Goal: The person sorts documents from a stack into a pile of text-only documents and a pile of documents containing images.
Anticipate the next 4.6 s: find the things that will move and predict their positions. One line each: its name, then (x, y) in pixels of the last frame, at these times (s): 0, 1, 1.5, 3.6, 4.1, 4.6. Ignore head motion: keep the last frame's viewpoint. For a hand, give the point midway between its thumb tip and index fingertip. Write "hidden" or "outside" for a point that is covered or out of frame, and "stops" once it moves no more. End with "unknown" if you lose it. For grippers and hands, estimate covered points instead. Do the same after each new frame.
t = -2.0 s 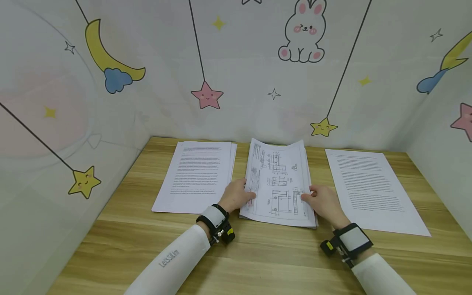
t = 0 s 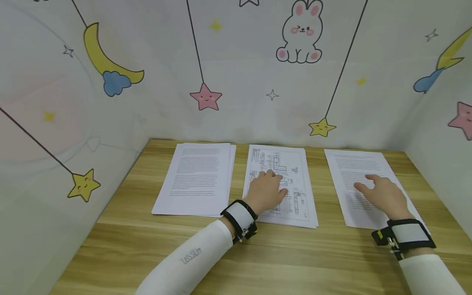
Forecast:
bunch of text-only pages: (367, 187) (367, 187) (367, 183) hidden (354, 168) (335, 171)
left hand: (278, 183) (345, 233) (344, 236) (324, 188) (313, 172) (319, 180)
right hand: (354, 181) (378, 196) (380, 194) unknown

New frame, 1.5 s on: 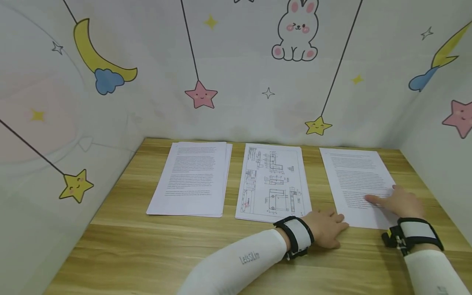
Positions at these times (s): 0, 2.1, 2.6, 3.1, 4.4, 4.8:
bunch of text-only pages: (361, 185) hidden (349, 170) (330, 174) (271, 172) (252, 173)
left hand: (340, 235) (319, 187) (308, 171) (314, 179) (245, 170) (227, 171)

